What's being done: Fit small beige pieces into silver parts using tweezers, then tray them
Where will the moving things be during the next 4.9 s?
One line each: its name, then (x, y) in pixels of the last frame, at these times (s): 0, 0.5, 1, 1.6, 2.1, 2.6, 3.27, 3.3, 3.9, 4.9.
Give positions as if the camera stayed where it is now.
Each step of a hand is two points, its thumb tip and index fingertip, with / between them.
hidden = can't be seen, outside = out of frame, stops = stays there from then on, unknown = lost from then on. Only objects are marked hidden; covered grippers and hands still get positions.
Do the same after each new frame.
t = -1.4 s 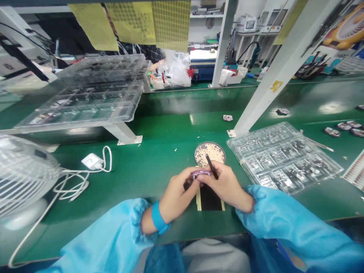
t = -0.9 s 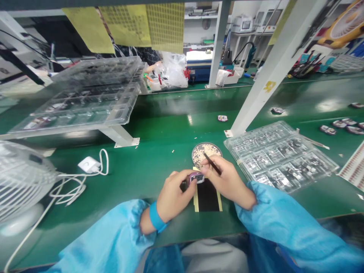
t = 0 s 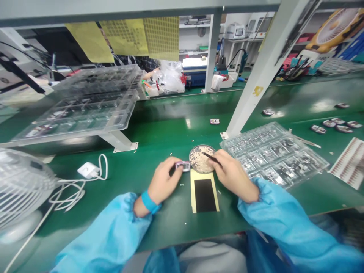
black tweezers: (212, 159) (225, 165) (219, 172) (211, 170) (210, 178) (209, 181) (210, 180) (210, 180) (210, 182) (213, 177)
purple and silver housing: (183, 166) (167, 133) stops
purple and silver housing: (214, 121) (214, 121) (194, 144) (184, 182) stops
left hand: (182, 165)/(185, 164) (213, 126)/(208, 117) (197, 149)/(199, 141) (187, 180)/(194, 176) (188, 179)/(194, 173) (188, 179)/(195, 174) (188, 180)/(194, 174) (188, 180)/(194, 174) (187, 179)/(194, 172) (185, 184)/(195, 173)
right hand: (210, 163)/(207, 163) (217, 164)/(219, 169) (207, 178)/(205, 178) (202, 175)/(202, 174) (201, 182)/(199, 179) (200, 184)/(196, 180) (201, 183)/(197, 180) (201, 183)/(197, 180) (201, 184)/(197, 181) (202, 182)/(202, 181)

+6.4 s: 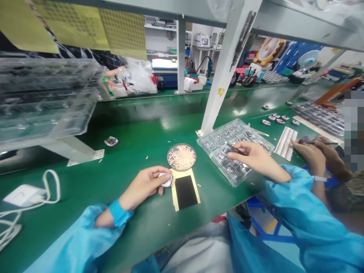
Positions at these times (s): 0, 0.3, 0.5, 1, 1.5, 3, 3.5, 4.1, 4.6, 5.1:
black tweezers: (237, 149) (185, 156) (183, 163) (180, 166) (179, 163) (182, 160) (180, 168) (190, 156) (216, 170) (216, 165)
purple and silver housing: (166, 180) (161, 178) (159, 175) (164, 175) (165, 172) (171, 170) (168, 174) (166, 168) (146, 152) (130, 139)
small silver circuit board: (230, 155) (176, 163) (167, 171) (169, 172) (168, 174) (172, 173) (169, 176) (168, 169) hidden hidden
left hand: (173, 174)/(172, 175) (167, 169)/(168, 172) (162, 166)/(169, 164) (170, 180)/(172, 164) (170, 177)/(172, 163) (174, 174)/(175, 168) (171, 176)/(176, 171) (165, 171)/(166, 163) (156, 127)/(151, 120) (200, 118)/(197, 116)
right hand: (230, 155)/(233, 155) (180, 164)/(182, 166) (174, 171)/(181, 175) (173, 171)/(180, 178) (173, 169)/(181, 178) (167, 172)/(178, 171) (175, 173)/(174, 171) (187, 159)/(184, 159) (209, 170)/(206, 171) (207, 169)/(204, 172)

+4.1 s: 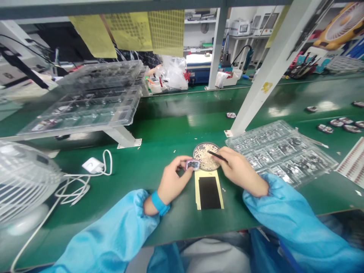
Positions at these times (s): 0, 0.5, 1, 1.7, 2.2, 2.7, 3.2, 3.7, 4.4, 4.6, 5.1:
black tweezers: (218, 156) (248, 178) (247, 171) (238, 168) (236, 180) (234, 187) (235, 183) (240, 189) (295, 139) (293, 137) (221, 167)
purple and silver housing: (193, 165) (175, 146) (162, 132) stops
purple and silver housing: (231, 115) (231, 115) (230, 110) (201, 187) (203, 188) (202, 187) (202, 187) (204, 189) (203, 176) (203, 177) (202, 173)
left hand: (191, 167)/(192, 159) (185, 122)/(180, 115) (231, 116)/(228, 114) (206, 183)/(208, 177) (204, 184)/(210, 178) (204, 184)/(210, 179) (201, 186)/(211, 178) (205, 184)/(211, 179) (205, 170)/(203, 168) (206, 171)/(203, 171) (199, 168)/(202, 163)
right hand: (215, 159)/(211, 159) (239, 176)/(235, 177) (235, 174)/(232, 177) (226, 172)/(228, 168) (225, 183)/(224, 181) (221, 187)/(218, 185) (222, 188)/(221, 184) (225, 196)/(226, 194) (287, 146)/(287, 143) (288, 145)/(293, 144) (212, 171)/(214, 171)

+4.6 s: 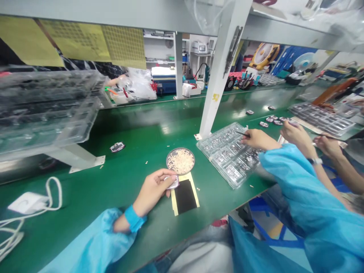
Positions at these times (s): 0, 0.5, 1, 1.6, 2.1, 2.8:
black tweezers: (243, 134) (190, 169) (189, 172) (188, 169) stops
purple and silver housing: (172, 181) (172, 178) (176, 176) stops
left hand: (178, 176)/(177, 177) (171, 175)/(174, 170) (176, 185)/(177, 168) (178, 183)/(178, 170) (180, 180)/(179, 170) (178, 179)/(181, 173)
right hand: (242, 141)/(245, 140) (182, 174)/(185, 174) (181, 181)/(184, 186) (180, 177)/(187, 184) (177, 179)/(180, 173) (174, 180)/(183, 178)

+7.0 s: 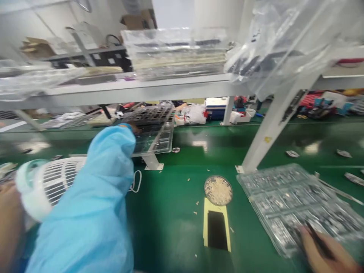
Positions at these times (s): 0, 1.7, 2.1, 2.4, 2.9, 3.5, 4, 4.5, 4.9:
black tweezers: hidden (248, 201) (249, 201) (246, 203) (245, 204) (252, 205) (260, 222) (247, 224) (246, 225)

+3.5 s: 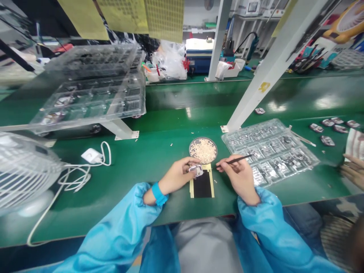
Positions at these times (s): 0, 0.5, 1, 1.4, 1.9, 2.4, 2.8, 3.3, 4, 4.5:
black tweezers: (235, 160) (242, 175) (229, 177) (228, 178) (231, 178) (230, 180) (229, 182) (231, 177) (225, 179) (228, 170)
purple and silver housing: (196, 171) (198, 174) (198, 175) (199, 175) (198, 174) (198, 174) (197, 172) (197, 173) (201, 178) (202, 179)
left hand: (199, 173)/(201, 163) (205, 173)/(200, 169) (201, 171)/(200, 169) (201, 171)/(200, 169) (201, 172)/(199, 168) (201, 171)/(199, 167) (200, 170)/(198, 166) (201, 172)/(199, 166) (205, 176)/(206, 168) (207, 178)/(208, 170)
right hand: (222, 164)/(227, 162) (222, 175)/(230, 173) (214, 179)/(219, 177) (213, 179)/(217, 177) (214, 181)/(220, 177) (213, 182)/(217, 179) (212, 183)/(216, 180) (214, 179)/(220, 180) (210, 181)/(213, 177) (213, 171)/(219, 170)

